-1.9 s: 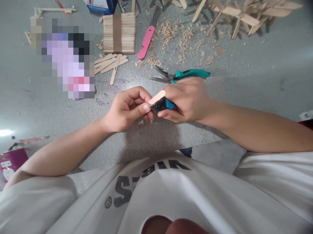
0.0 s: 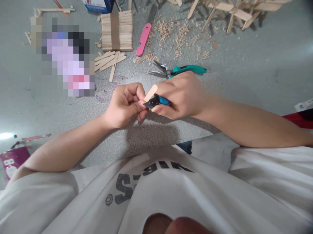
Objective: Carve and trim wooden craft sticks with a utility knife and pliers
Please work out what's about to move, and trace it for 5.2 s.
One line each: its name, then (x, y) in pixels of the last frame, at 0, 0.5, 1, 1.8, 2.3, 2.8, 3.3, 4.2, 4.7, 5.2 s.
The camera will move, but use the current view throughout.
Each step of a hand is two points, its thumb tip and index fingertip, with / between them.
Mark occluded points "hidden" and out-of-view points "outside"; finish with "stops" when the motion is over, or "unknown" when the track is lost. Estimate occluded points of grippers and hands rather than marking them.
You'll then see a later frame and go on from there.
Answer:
wooden craft stick: (150, 94) (149, 93) (146, 84) (147, 85) (142, 80) (143, 77) (146, 80) (146, 85) (145, 81) (116, 64)
blue utility knife: (163, 101) (162, 99) (161, 95) (164, 94) (163, 89) (165, 89) (165, 92) (164, 95) (164, 92) (153, 94)
left hand: (160, 106)/(138, 106) (161, 105)/(139, 104) (157, 95)/(140, 100) (157, 96)/(141, 100) (156, 90)/(138, 98) (152, 90)/(137, 98) (153, 94)/(141, 96) (158, 97)/(142, 100) (155, 93)/(141, 98) (122, 69)/(122, 79)
right hand: (146, 111)/(151, 98) (147, 109)/(150, 97) (148, 104)/(152, 86) (147, 104)/(155, 94) (148, 98)/(156, 84) (150, 97)/(156, 87) (148, 100)/(153, 90) (150, 104)/(156, 95) (153, 102)/(156, 94) (155, 99)/(146, 89)

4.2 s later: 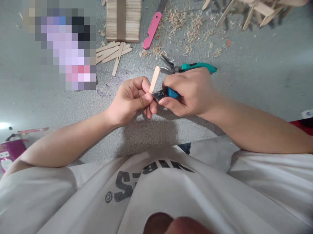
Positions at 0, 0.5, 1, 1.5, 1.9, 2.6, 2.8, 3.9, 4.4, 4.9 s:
wooden craft stick: (154, 81) (153, 77) (122, 55) (133, 86) (138, 64) (135, 59) (136, 57) (142, 61) (141, 65) (143, 65)
blue utility knife: (171, 93) (171, 90) (158, 91) (167, 90) stops
teal-handled needle-nose pliers: (184, 68) (184, 68) (184, 68) (176, 72) (179, 70) (201, 39) (181, 57) (171, 73) (169, 75) (173, 75)
left hand: (168, 96)/(147, 97) (166, 91)/(146, 95) (129, 61)/(127, 73) (133, 74)/(138, 69) (143, 78)/(133, 55) (145, 71)/(135, 68) (145, 63)/(135, 74) (151, 67)/(136, 80) (142, 79)/(136, 83) (145, 80)/(137, 84)
right hand: (156, 102)/(160, 92) (160, 100)/(161, 91) (159, 97)/(151, 86) (161, 79)/(163, 73) (171, 75)/(175, 70) (177, 58)/(176, 50) (168, 69)/(168, 65) (169, 85)/(164, 77) (170, 87)/(162, 78) (171, 85)/(168, 76)

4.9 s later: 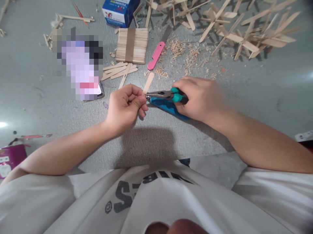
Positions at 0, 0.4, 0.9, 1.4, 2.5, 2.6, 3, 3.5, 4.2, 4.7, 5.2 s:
wooden craft stick: (148, 85) (151, 86) (146, 81) (149, 83) (150, 82) (151, 82) (150, 82) (149, 83) (146, 86) (142, 96) (143, 97)
teal-handled needle-nose pliers: (174, 96) (178, 91) (182, 84) (176, 88) (176, 90) (176, 90) (175, 92) (175, 94) (172, 96) (171, 98) (172, 99)
left hand: (149, 97)/(142, 101) (156, 98)/(143, 103) (156, 89)/(139, 97) (159, 92)/(142, 96) (156, 94)/(143, 96) (156, 94)/(143, 97) (154, 96)/(143, 98) (153, 95)/(142, 99) (150, 89)/(141, 92) (152, 90)/(141, 96) (155, 93)/(141, 98)
right hand: (172, 101)/(169, 93) (176, 93)/(174, 86) (181, 88)/(176, 80) (174, 94)/(167, 86) (172, 97)/(167, 89) (173, 97)/(168, 90) (174, 98)/(166, 90) (173, 99)/(166, 93) (172, 101)/(166, 94) (171, 103)/(165, 96) (172, 104)/(165, 98)

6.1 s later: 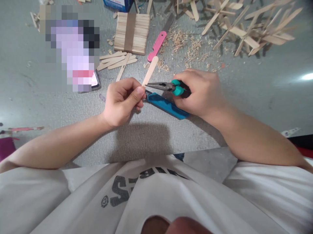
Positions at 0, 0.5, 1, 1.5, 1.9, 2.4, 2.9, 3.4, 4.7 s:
wooden craft stick: (148, 77) (150, 75) (148, 73) (143, 85) (141, 89) (144, 83) (143, 87) (151, 72) (155, 87)
teal-handled needle-nose pliers: (176, 87) (176, 86) (174, 90) (171, 89) (170, 92) (172, 87) (171, 90) (175, 84) (179, 92)
left hand: (153, 87)/(144, 101) (149, 84)/(143, 101) (152, 87)/(143, 98) (149, 80)/(145, 84) (156, 86)/(140, 99) (156, 84)/(141, 87) (153, 88)/(138, 92) (155, 82)/(142, 93) (160, 87)/(143, 95)
right hand: (173, 93)/(167, 85) (170, 91)/(168, 83) (167, 94)/(164, 94) (172, 94)/(165, 85) (172, 95)/(164, 89) (171, 93)/(165, 83) (170, 94)/(164, 87) (171, 90)/(166, 81) (168, 102)/(169, 100)

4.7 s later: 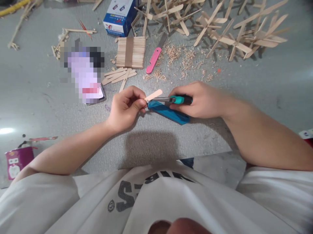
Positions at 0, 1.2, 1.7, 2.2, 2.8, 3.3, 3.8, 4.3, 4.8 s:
wooden craft stick: (152, 97) (143, 98) (139, 95) (124, 80) (142, 83) (147, 85) (149, 103) (148, 111) (148, 115)
blue utility knife: (168, 112) (168, 112) (168, 112) (168, 112) (168, 112) (162, 110) (184, 99) (189, 128) (185, 128)
teal-handled needle-nose pliers: (175, 99) (178, 98) (172, 98) (187, 89) (176, 87) (170, 90) stops
left hand: (156, 98)/(143, 104) (141, 103)/(133, 87) (147, 92)/(142, 90) (109, 58)/(123, 79) (128, 78)/(132, 81) (138, 92)/(135, 88) (143, 106)/(143, 106) (141, 106)/(144, 109) (144, 106)/(145, 108)
right hand: (168, 108)/(169, 107) (174, 103)/(172, 99) (171, 103)/(171, 96) (185, 93)/(179, 86) (174, 94)/(171, 82) (155, 118)/(157, 102) (181, 86)/(178, 83) (170, 132)/(161, 115) unknown

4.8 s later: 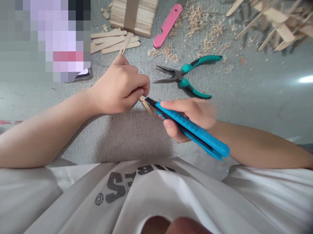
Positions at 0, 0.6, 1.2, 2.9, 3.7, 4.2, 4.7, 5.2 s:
blue utility knife: (195, 131) (187, 131) (187, 131) hidden (186, 131) (186, 129) stops

